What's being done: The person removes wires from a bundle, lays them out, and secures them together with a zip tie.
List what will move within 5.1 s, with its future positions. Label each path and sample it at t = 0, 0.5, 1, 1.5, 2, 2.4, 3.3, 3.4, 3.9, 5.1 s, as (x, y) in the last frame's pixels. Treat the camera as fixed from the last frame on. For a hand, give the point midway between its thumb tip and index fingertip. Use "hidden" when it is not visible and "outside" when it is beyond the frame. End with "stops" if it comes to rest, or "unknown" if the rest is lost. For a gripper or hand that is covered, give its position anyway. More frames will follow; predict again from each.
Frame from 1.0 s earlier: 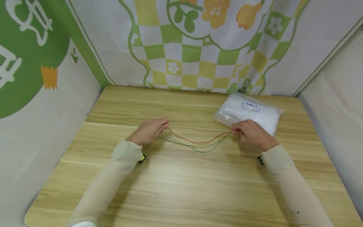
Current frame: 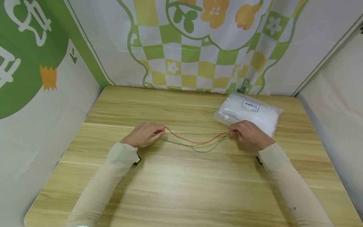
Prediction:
orange wire: hidden hidden hidden (165, 130) (174, 130) (181, 130) (196, 131) (196, 131) (199, 129) (195, 129)
left hand: (157, 135) (154, 136) (154, 135) (161, 133) (170, 133) (177, 132) (190, 135) (190, 135) (186, 136) (176, 131)
right hand: (228, 133) (222, 135) (223, 132) (217, 132) (209, 132) (200, 133) (190, 134) (190, 134) (201, 128) (207, 127)

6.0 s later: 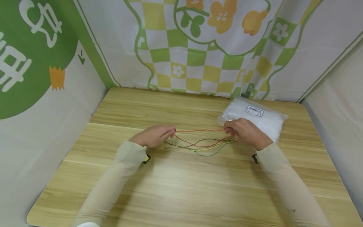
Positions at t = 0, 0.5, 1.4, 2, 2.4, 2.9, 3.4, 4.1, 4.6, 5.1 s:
orange wire: (200, 131) (200, 130) (200, 131) (198, 134) (200, 135) (200, 135) (197, 135) (197, 140) stops
orange wire: hidden hidden hidden hidden hidden hidden hidden hidden (169, 134) (177, 134)
left hand: (169, 134) (165, 135) (166, 135) (160, 136) (163, 137) (164, 138) (157, 138) (157, 138) (163, 137) (170, 137)
right hand: (224, 130) (228, 130) (228, 131) (229, 134) (231, 136) (228, 136) (225, 138) (224, 140) (220, 138) (215, 137)

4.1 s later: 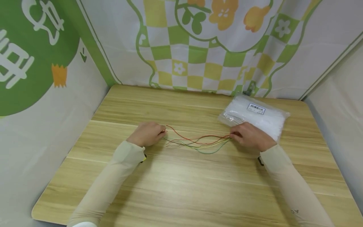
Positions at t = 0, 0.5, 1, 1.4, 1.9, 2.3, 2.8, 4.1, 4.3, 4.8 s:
orange wire: hidden (170, 132) (178, 132) (186, 132) (192, 132) (197, 133) stops
left hand: (159, 135) (165, 134) (172, 135) (178, 136) (184, 137) (188, 137) (190, 139) (192, 141) (194, 142) (183, 135)
right hand: (225, 137) (221, 135) (216, 135) (208, 134) (199, 135) (195, 135) (200, 135) (196, 136) (194, 136) (205, 135)

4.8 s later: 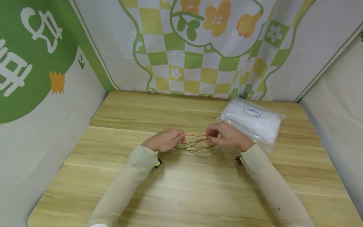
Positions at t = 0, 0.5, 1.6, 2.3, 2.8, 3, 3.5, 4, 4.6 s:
left hand: (180, 139) (176, 143) (165, 135) (161, 140) (160, 140) (160, 139) (161, 139) (162, 141) (160, 142)
right hand: (202, 138) (205, 140) (203, 139) (209, 138) (213, 136) (215, 135) (216, 136) (216, 137) (213, 139)

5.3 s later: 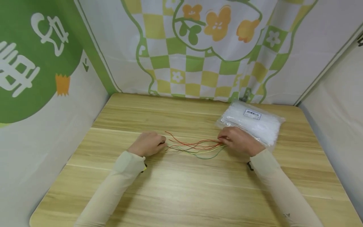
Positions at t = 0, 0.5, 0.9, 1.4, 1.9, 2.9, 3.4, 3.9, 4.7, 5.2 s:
brown wire: (162, 143) (171, 143) (179, 143) (189, 143) (191, 142) (192, 141) (192, 143) (192, 144) (193, 139) (196, 137)
left hand: (159, 146) (170, 147) (176, 147) (185, 147) (187, 147) (182, 146) (183, 146) (176, 145) (174, 142) (168, 145)
right hand: (213, 140) (203, 139) (194, 141) (185, 143) (187, 143) (191, 141) (192, 142) (195, 144) (204, 139) (215, 134)

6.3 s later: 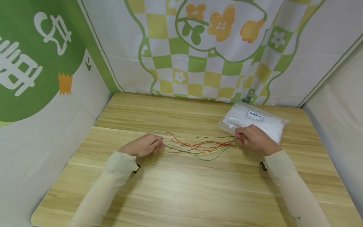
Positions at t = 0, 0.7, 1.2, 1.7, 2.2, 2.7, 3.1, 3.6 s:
left hand: (158, 144) (152, 143) stops
right hand: (232, 137) (233, 139) (231, 141) (231, 142) (228, 142) stops

